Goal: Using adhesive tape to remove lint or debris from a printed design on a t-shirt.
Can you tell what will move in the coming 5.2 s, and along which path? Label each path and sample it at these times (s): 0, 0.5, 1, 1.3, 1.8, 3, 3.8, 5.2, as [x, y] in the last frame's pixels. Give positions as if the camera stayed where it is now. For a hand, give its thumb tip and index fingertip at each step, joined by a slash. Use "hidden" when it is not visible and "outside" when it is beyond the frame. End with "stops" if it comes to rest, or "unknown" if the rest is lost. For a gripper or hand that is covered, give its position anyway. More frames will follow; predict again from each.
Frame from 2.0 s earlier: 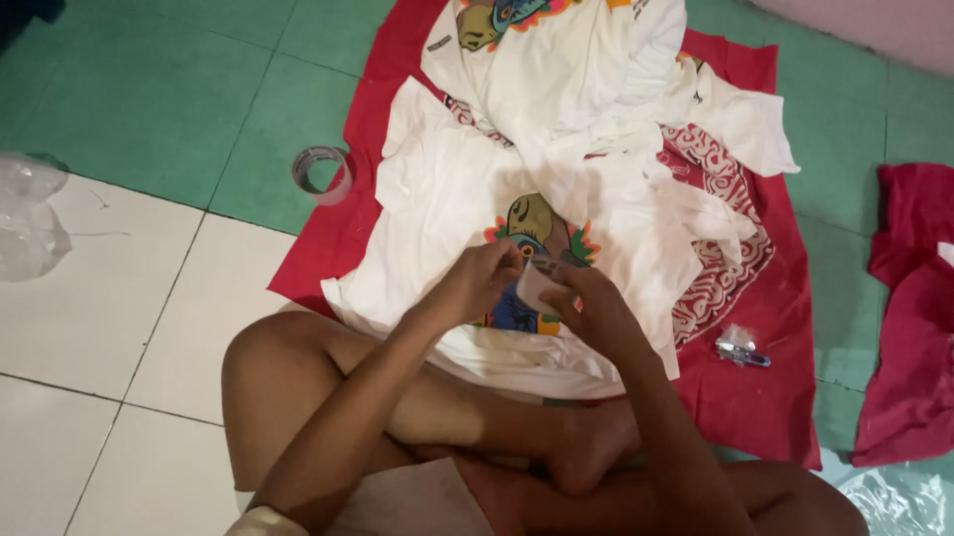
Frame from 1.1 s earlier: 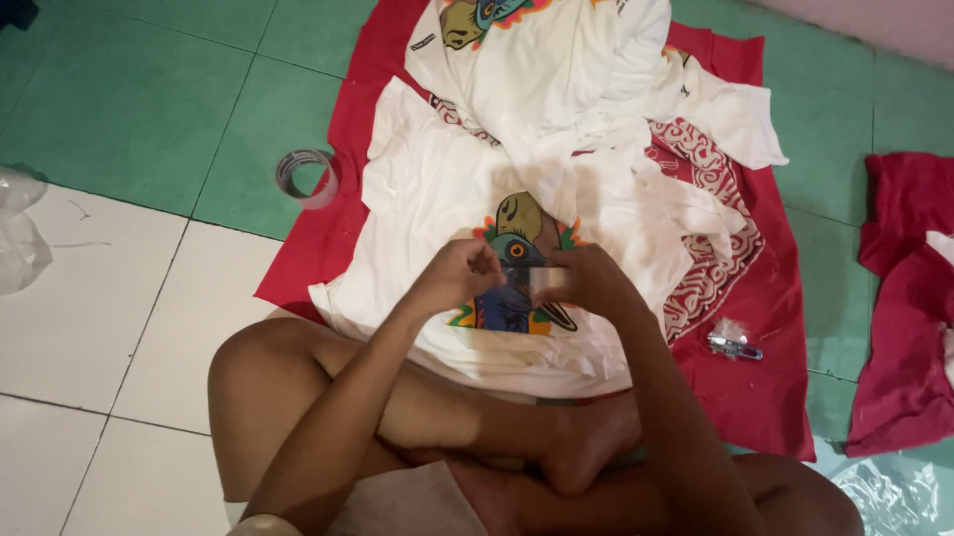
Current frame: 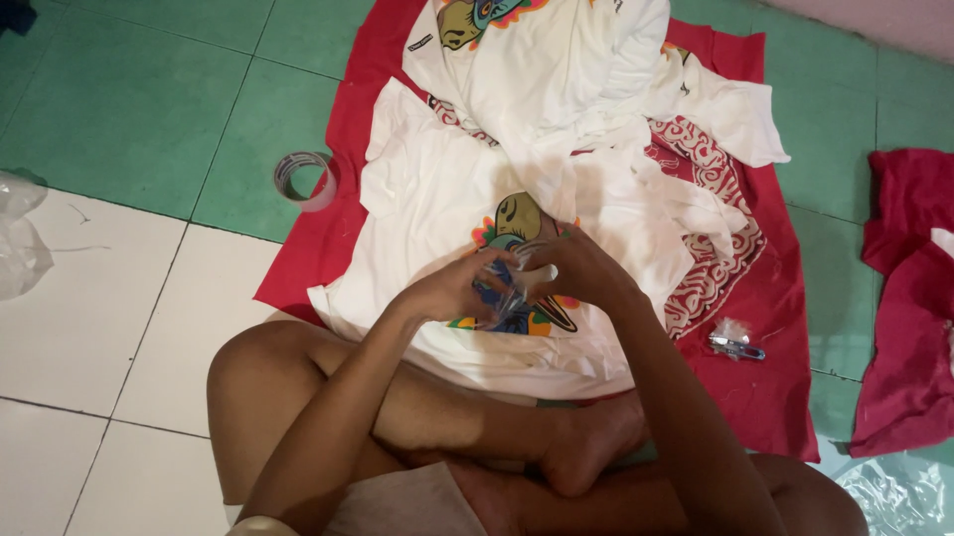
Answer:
roll of clear adhesive tape: [535, 274] [537, 272] [535, 266] [525, 263] [525, 262] [525, 257] [525, 257] [532, 248]
blue utility knife: [738, 350] [738, 350] [738, 350] [738, 350] [737, 355] [534, 317] [524, 299] [520, 305]
left hand: [498, 323]/[515, 263] [495, 321]/[525, 280] [495, 325]/[528, 274] [487, 317]/[517, 270] [495, 307]/[513, 268] [497, 315]/[515, 261] stops
right hand: [529, 304]/[524, 274] [528, 301]/[524, 261] [624, 283]/[620, 263] [743, 371]/[744, 343] [744, 364]/[756, 375] [539, 301]/[522, 322] [529, 297]/[531, 321] [517, 289]/[518, 308]

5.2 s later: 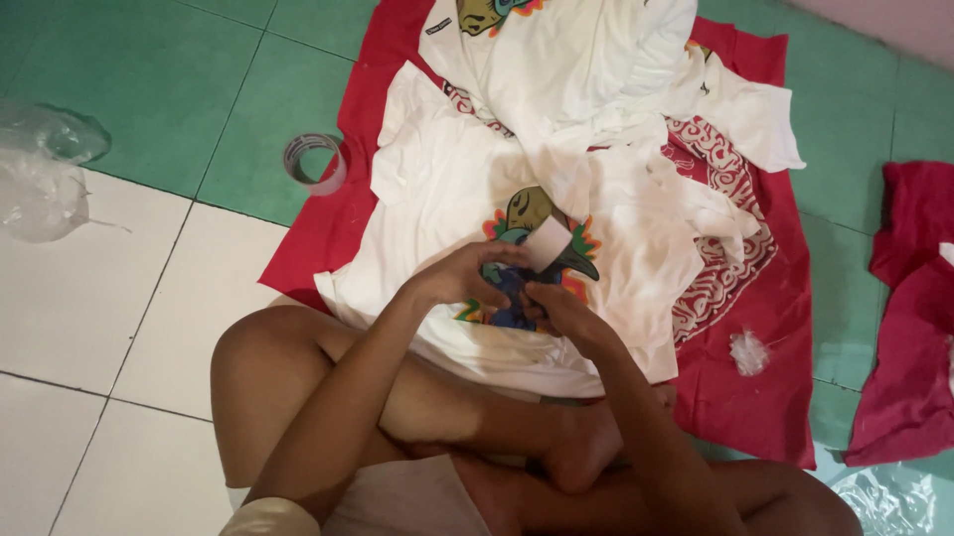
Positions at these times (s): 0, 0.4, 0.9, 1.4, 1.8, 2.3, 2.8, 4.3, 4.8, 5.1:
roll of clear adhesive tape: [546, 244] [556, 229] [555, 229] [556, 229] [565, 233] [760, 316] [728, 310] stops
blue utility knife: [532, 302] [671, 323] [697, 339] [722, 354] stops
piece of clear tape: hidden [500, 270] [497, 257] [501, 252] [500, 257] [501, 250] [497, 235] [498, 258] stops
left hand: [510, 308]/[527, 254] [510, 302]/[527, 249] [503, 286]/[521, 230] [500, 281]/[516, 215] [500, 280]/[518, 217] [505, 273]/[520, 212] [513, 259]/[513, 198] [491, 257]/[482, 231] [487, 257]/[476, 237] [479, 256]/[466, 250]
right hand: [526, 284]/[526, 303] [664, 296]/[650, 309] [730, 346]/[743, 336] [620, 248]/[600, 217] [578, 239]/[571, 203] [756, 289]/[765, 312] [719, 280]/[774, 257] [511, 258]/[528, 245] [495, 260]/[519, 245] [483, 264]/[520, 244]

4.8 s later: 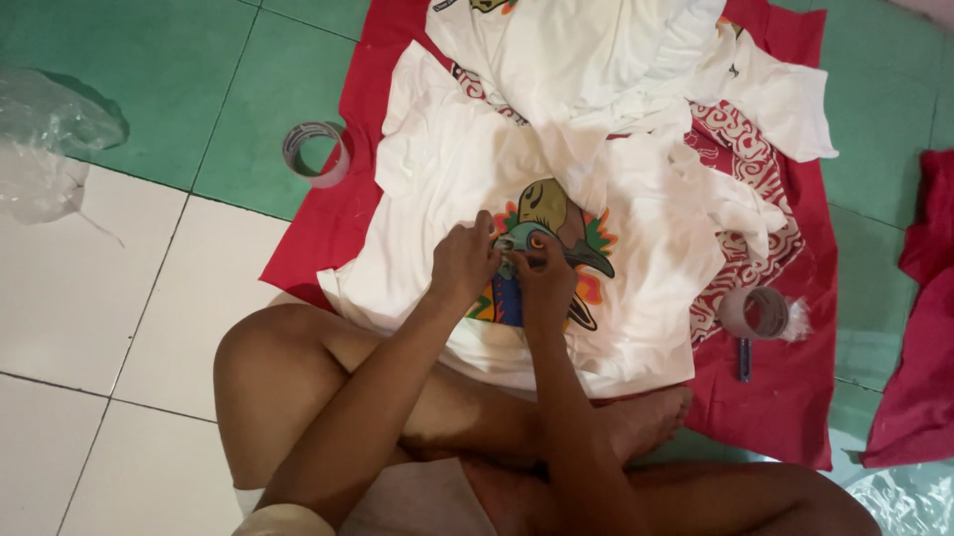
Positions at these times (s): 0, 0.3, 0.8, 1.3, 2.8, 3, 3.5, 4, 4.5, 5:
piece of clear tape: [505, 253] [507, 258] [506, 252] [505, 254] [504, 253] [504, 253] [505, 251] [508, 253] [531, 272] [531, 273]
left hand: [498, 252]/[487, 230] [490, 250]/[476, 245] [488, 255]/[484, 251] [491, 254]/[497, 248] [489, 255]/[497, 243] [488, 254]/[496, 242] [491, 253]/[500, 242] [489, 255]/[497, 249] [530, 278]/[526, 273] [533, 276]/[520, 279]
right hand: [507, 256]/[532, 240] [493, 260]/[533, 239] [508, 268]/[535, 241] [530, 258]/[543, 247] [521, 270]/[538, 251] [518, 267]/[539, 248] [518, 263]/[538, 245] [529, 263]/[548, 245] [532, 288]/[547, 267] [535, 293]/[544, 268]

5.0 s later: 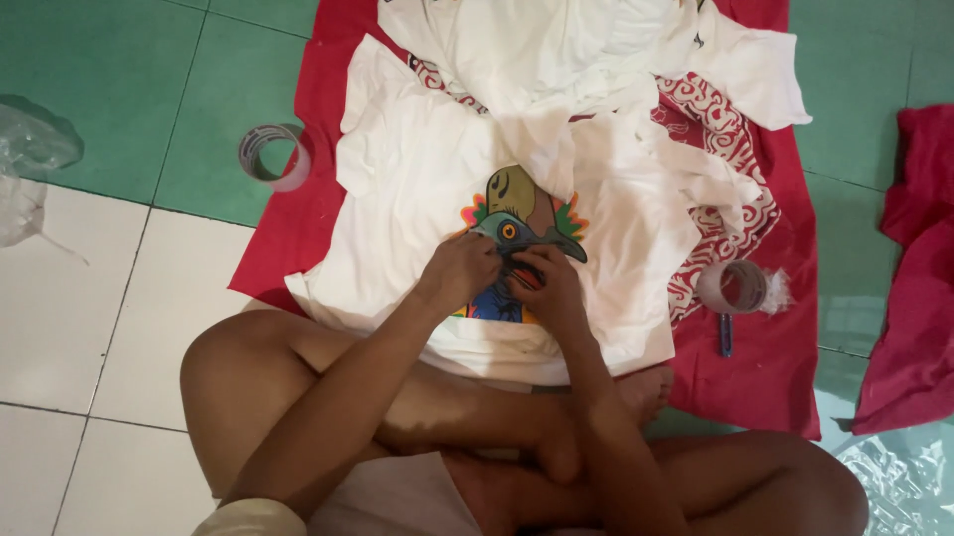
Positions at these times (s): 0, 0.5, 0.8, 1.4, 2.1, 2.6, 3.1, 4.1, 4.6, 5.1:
piece of clear tape: [502, 262] [498, 261] [494, 256] [491, 252] [483, 244] [474, 240] [471, 239] [448, 229] [435, 196] [490, 226]
left hand: [504, 265]/[492, 269] [497, 258]/[487, 257] [490, 254]/[481, 257] [487, 244]/[482, 249] [479, 241]/[479, 246] [472, 236]/[475, 240] [469, 225]/[471, 229] [435, 219]/[440, 214] [437, 202]/[436, 199] [506, 241]/[494, 235]
right hand: [507, 282]/[515, 256] [502, 275]/[508, 260] [503, 274]/[506, 263] [502, 272]/[500, 262] [507, 274]/[500, 265] [505, 273]/[499, 263] [507, 273]/[500, 261] [504, 275]/[499, 264] [502, 271]/[501, 258] [496, 228]/[502, 223]

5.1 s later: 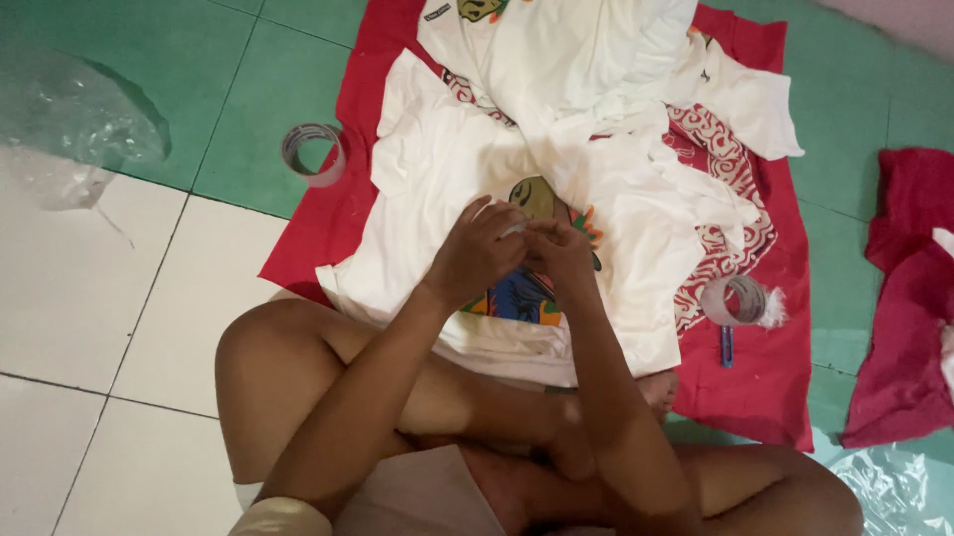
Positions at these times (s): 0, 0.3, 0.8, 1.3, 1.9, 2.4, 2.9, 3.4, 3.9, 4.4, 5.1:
piece of clear tape: [517, 228] [513, 221] [500, 243] [503, 241] [502, 242] [499, 244] [498, 245] [496, 245] [493, 243] [484, 244] [499, 246]
left hand: [534, 242]/[523, 236] [517, 251]/[486, 201] [488, 274]/[473, 201] [485, 249]/[472, 199] [478, 249]/[472, 198] [480, 250]/[492, 216] [480, 256]/[493, 217] [489, 279]/[491, 211] [489, 282]/[489, 210] [491, 285]/[482, 204] [488, 283]/[482, 202]
right hand: [522, 231]/[526, 228] [526, 225]/[534, 216] [494, 233]/[503, 224] [483, 250]/[510, 226] [500, 256]/[518, 222] [499, 242]/[507, 226] [510, 234]/[498, 218] [497, 231]/[497, 230] [482, 253]/[483, 226] [475, 242]/[485, 241] [482, 254]/[489, 244]

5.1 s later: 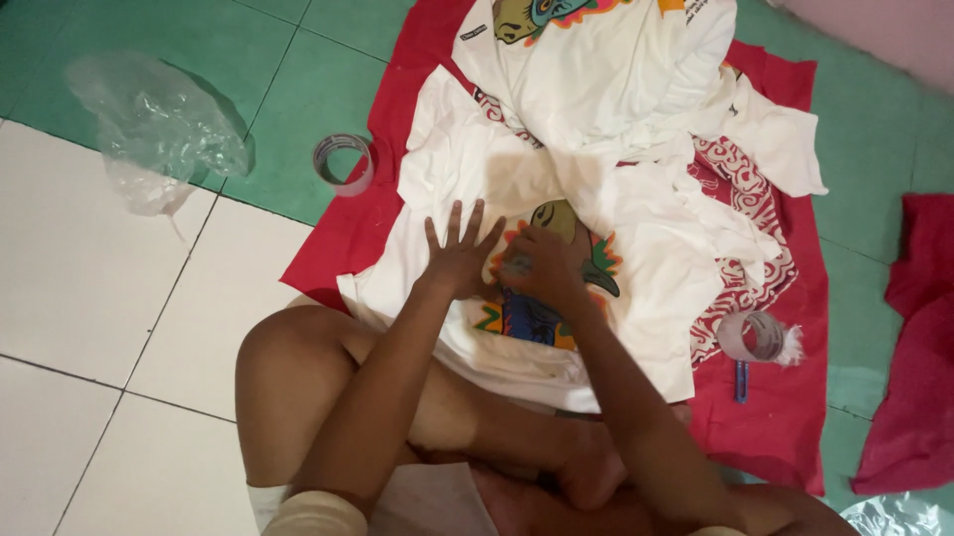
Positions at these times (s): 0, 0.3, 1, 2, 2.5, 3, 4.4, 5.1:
piece of clear tape: [516, 264] [510, 263] [521, 265] [561, 263] [608, 265] [550, 273] [534, 283] [564, 264]
left hand: [503, 301]/[502, 220] [502, 300]/[503, 220] [495, 266]/[501, 219] [494, 267]/[501, 220] [492, 268]/[500, 222] [492, 269]/[500, 223] [501, 308]/[501, 219] [515, 293]/[503, 222]
right hand: [498, 270]/[505, 261] [495, 265]/[509, 256] [514, 261]/[517, 268] [578, 277]/[577, 277] [629, 277]/[627, 270] [553, 292]/[552, 275] [542, 284]/[540, 287] [576, 271]/[576, 264]

